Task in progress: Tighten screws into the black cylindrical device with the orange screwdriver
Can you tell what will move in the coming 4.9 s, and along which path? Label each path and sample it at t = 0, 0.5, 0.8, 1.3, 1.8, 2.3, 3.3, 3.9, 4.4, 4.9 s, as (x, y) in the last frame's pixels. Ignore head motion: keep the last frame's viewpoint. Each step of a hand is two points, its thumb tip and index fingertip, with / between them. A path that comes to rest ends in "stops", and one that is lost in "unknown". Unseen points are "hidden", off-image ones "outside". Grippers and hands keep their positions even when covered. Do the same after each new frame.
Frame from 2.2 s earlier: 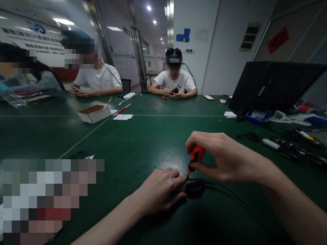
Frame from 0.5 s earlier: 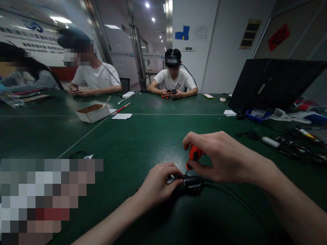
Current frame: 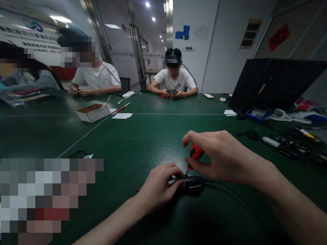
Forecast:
left hand: (181, 181)/(185, 182) (181, 187)/(183, 183) (181, 187)/(184, 181) (182, 187)/(184, 181) (182, 184)/(184, 182) (181, 183)/(184, 183) (182, 191)/(184, 181) (182, 191)/(185, 181) (184, 190)/(185, 179) (185, 189)/(184, 179)
right hand: (190, 160)/(186, 149) (188, 158)/(188, 148) (189, 164)/(187, 151) (189, 167)/(188, 156) (191, 167)/(186, 154) (191, 166)/(184, 155) (189, 164)/(185, 153) (191, 163)/(184, 152) (194, 162)/(189, 153) (192, 165)/(193, 156)

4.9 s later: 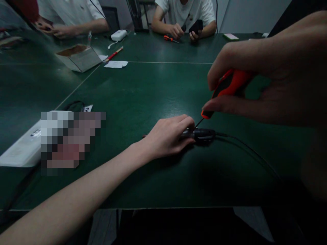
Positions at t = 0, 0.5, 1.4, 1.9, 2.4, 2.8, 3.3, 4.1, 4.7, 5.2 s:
orange and black screwdriver: (225, 90) (222, 89) (204, 77) (199, 74) (202, 74) (206, 71) (198, 116) (199, 108) (250, 147) (273, 131)
black and silver corded cylindrical device: (192, 135) (192, 133) (191, 132) (191, 130) (191, 128) (191, 129) (189, 128) (191, 129) (222, 140) (263, 131)
left hand: (191, 139)/(191, 130) (190, 139)/(192, 130) (190, 139)/(188, 131) (192, 137)/(185, 132) (193, 135)/(185, 131) (192, 135)/(185, 131) (192, 136)/(185, 131) (192, 139)/(185, 132) (196, 139)/(194, 127) (182, 123)/(184, 119)
right hand: (212, 103)/(214, 93) (212, 101)/(199, 86) (195, 98)/(190, 66) (193, 81)/(192, 51) (196, 75)/(194, 51) (204, 67)/(200, 50) (192, 127)/(192, 126) (196, 114)/(191, 117) (232, 156)/(232, 148) unknown

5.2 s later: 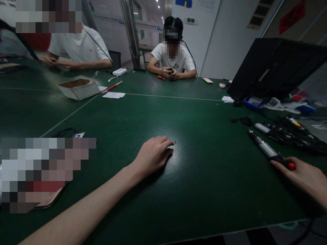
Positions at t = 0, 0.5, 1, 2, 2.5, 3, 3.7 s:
orange and black screwdriver: (240, 156) (253, 143) (231, 146) (185, 152) (189, 150) (287, 141) (292, 149)
black and silver corded cylindrical device: (226, 158) (251, 150) (273, 143) stops
tiny dark screw: (175, 142) (175, 142) (175, 142) (175, 149) hidden hidden hidden
left hand: (171, 150)/(173, 146) (166, 149)/(169, 145) (167, 149)/(168, 146) (173, 150)/(173, 153) (176, 152)/(176, 155) (177, 155)/(177, 153) (178, 158)/(179, 155)

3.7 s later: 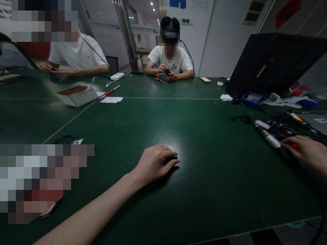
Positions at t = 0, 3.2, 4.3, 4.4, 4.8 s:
orange and black screwdriver: (295, 146) (269, 143) hidden hidden (190, 163)
black and silver corded cylindrical device: (273, 142) (254, 140) (164, 172) (163, 173) (170, 169)
left hand: (177, 160)/(178, 157) (177, 159)/(178, 159) (165, 157)/(172, 152) (170, 163)/(173, 154) (172, 183)/(178, 156)
right hand: (283, 145)/(280, 145) (255, 143)/(259, 141) (164, 182)/(168, 166) (165, 181)/(168, 164) (182, 176)/(177, 162)

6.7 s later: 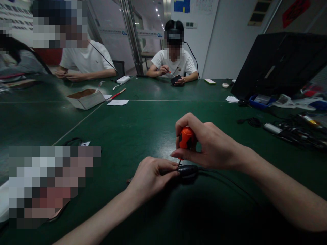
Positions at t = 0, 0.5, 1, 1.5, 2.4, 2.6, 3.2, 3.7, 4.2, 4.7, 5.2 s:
orange and black screwdriver: (186, 140) (187, 142) (187, 145) (182, 152) (182, 149) (184, 150) (185, 154) (187, 153) (190, 153) (189, 149) (189, 153)
left hand: (179, 172)/(183, 178) (179, 174)/(182, 180) (178, 174)/(181, 177) (175, 174)/(175, 179) (176, 179)/(181, 176) stops
right hand: (175, 155)/(176, 136) (176, 160)/(176, 140) (173, 165)/(176, 143) (171, 166)/(168, 150) (174, 164)/(169, 144) (175, 167)/(171, 147) (177, 167)/(178, 151) (179, 161)/(183, 151) (181, 159)/(183, 152) (184, 156)/(181, 148) (187, 161)/(181, 154)

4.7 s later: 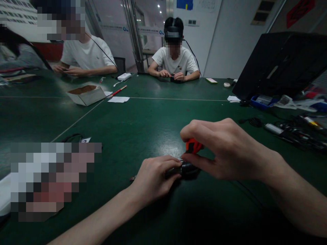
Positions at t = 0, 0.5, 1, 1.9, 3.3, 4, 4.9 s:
orange and black screwdriver: (193, 147) (192, 151) (192, 151) (193, 156) (194, 154) (195, 152) (193, 151)
right hand: (187, 154)/(184, 145) (190, 158)/(184, 151) (192, 158)/(185, 152) (187, 161)/(190, 154) (189, 158)/(194, 155) (196, 160)/(194, 156) (194, 159)/(191, 154)

